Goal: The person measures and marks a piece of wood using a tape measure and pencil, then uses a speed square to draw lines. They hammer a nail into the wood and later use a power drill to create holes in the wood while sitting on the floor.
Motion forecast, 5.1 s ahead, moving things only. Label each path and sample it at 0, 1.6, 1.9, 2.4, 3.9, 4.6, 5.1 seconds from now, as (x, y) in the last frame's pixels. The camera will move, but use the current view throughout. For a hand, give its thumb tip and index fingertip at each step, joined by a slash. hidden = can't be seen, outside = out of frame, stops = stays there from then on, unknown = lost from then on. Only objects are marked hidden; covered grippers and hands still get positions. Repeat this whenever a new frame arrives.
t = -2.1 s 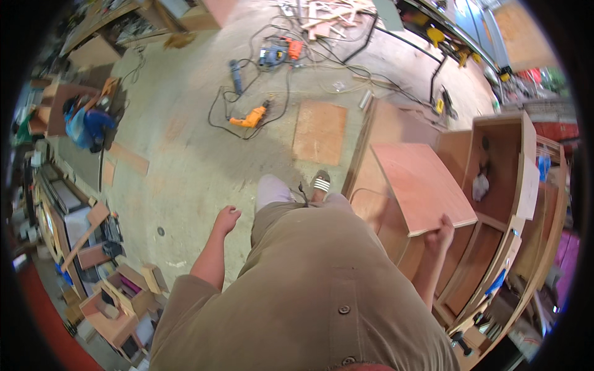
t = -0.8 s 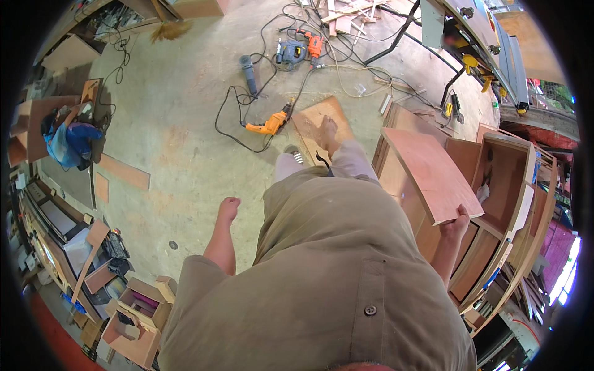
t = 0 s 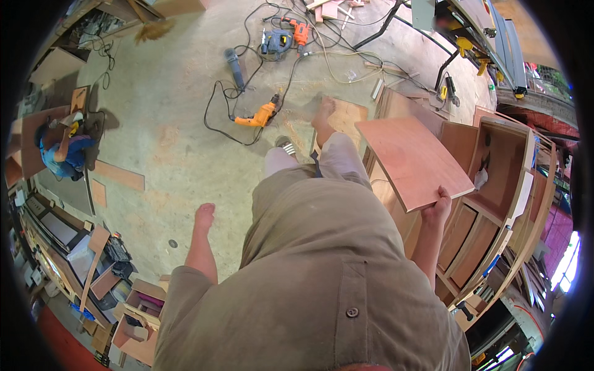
reddish plywood panel: (415, 160) (403, 179) (405, 187) (404, 182) (400, 181) (393, 179) (379, 151)
left hand: (212, 205)/(212, 204) (227, 193)/(226, 195) (232, 191)/(229, 192) (230, 186)/(227, 188) (234, 181)/(231, 182) (288, 203)/(282, 201) (340, 232)/(336, 227)
right hand: (440, 186)/(437, 180) (427, 205)/(424, 199) (429, 211)/(427, 205) (431, 206)/(428, 201) (420, 205)/(419, 200) (405, 197)/(400, 194) (369, 165)/(368, 162)

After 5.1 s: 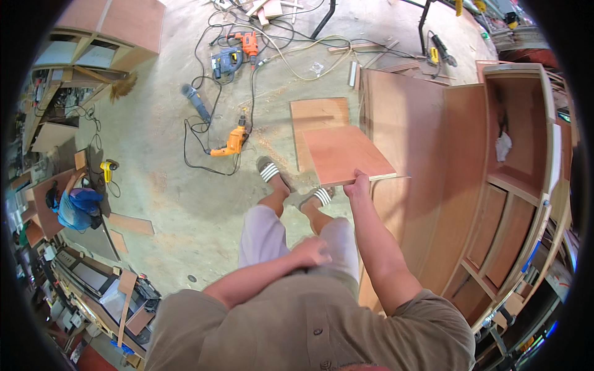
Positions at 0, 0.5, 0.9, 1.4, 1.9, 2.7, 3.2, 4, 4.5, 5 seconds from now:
reddish plywood panel: (347, 153) (331, 135) (327, 143) (330, 141) (337, 129) (315, 127) stops
orange corded power drill: (235, 141) (235, 141) (235, 141) (234, 137) (239, 137) (251, 110) (299, 114) (358, 111) (360, 117) (345, 121)
left hand: (324, 259)/(321, 253) (334, 286)/(331, 287) (248, 146)/(241, 145) (243, 143)/(224, 134) (248, 139)/(236, 127) (263, 113)/(242, 98) (302, 113)/(291, 107) (321, 152)/(322, 144) (313, 163)/(310, 158) (321, 163)/(314, 162)
right hand: (355, 169)/(354, 164) (338, 159)/(335, 155) (334, 172)/(331, 168) (333, 171)/(333, 173) (340, 163)/(338, 162) (297, 133)/(297, 118) (306, 143)/(305, 124) (357, 130)/(352, 121) (362, 135)/(356, 123) (353, 135)/(346, 128)

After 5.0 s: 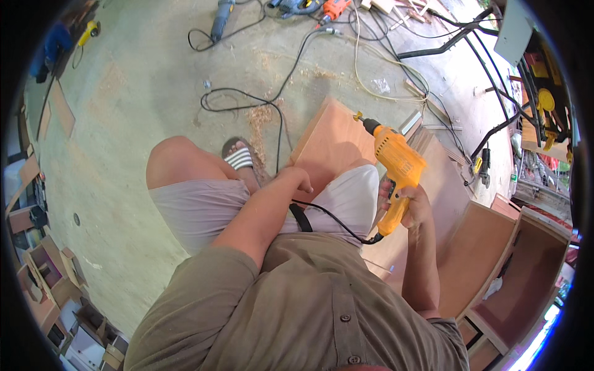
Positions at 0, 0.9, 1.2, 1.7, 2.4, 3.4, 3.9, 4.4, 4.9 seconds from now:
orange corded power drill: (399, 165) (372, 151) (371, 146) (373, 142) (367, 135) (375, 128) (372, 127) (360, 132) (371, 123)
left hand: (307, 195)/(296, 186) (352, 130)/(356, 141) (351, 127)/(356, 138) (351, 126)/(358, 137) (345, 122)/(356, 132) (360, 125)/(363, 137) (361, 127)/(363, 137) (348, 131)/(353, 139) (352, 134)/(351, 145)
right hand: (401, 193)/(392, 175) (381, 174)/(372, 166) (384, 167)/(373, 161) (388, 161)/(377, 158) (380, 153)/(371, 150) (391, 146)/(383, 140) (390, 147)/(383, 138) (372, 153)/(370, 136) (389, 140)/(381, 123)

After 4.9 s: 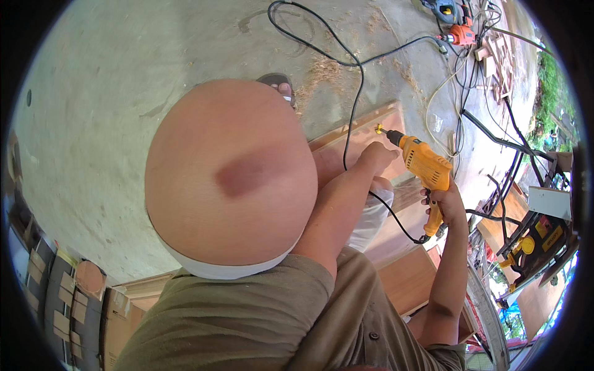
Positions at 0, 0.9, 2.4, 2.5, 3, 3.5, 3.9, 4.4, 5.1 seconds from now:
orange corded power drill: (427, 168) (418, 173) (412, 205) (412, 204) (410, 190) (412, 187) (411, 188) (412, 188) (411, 179)
left hand: (397, 154)/(385, 159) (413, 96)/(402, 96) outside outside unknown
right hand: (433, 198)/(432, 173) (421, 187)/(432, 173) (416, 224)/(423, 211) (414, 221)/(423, 209) (412, 206)/(423, 195) (414, 203)/(425, 192) (414, 203)/(425, 192) (414, 204)/(424, 192) (410, 196)/(426, 185)

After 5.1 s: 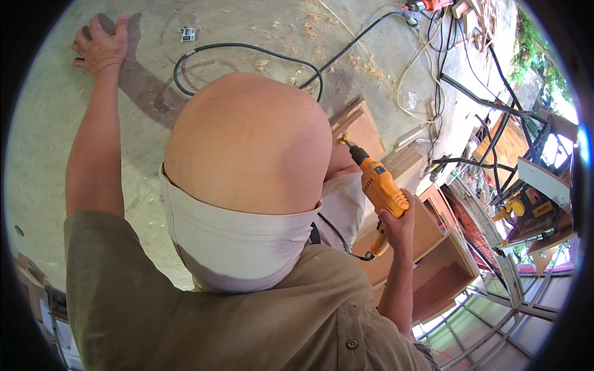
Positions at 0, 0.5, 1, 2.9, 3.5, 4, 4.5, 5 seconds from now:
left hand: (126, 15)/(96, 14) (120, 13)/(87, 14) (99, 193)/(136, 134) (402, 202)/(396, 196) stops
right hand: (382, 210)/(398, 191) (378, 202)/(397, 182) (381, 199)/(397, 178) (375, 217)/(378, 201) (377, 215)/(382, 201) stops

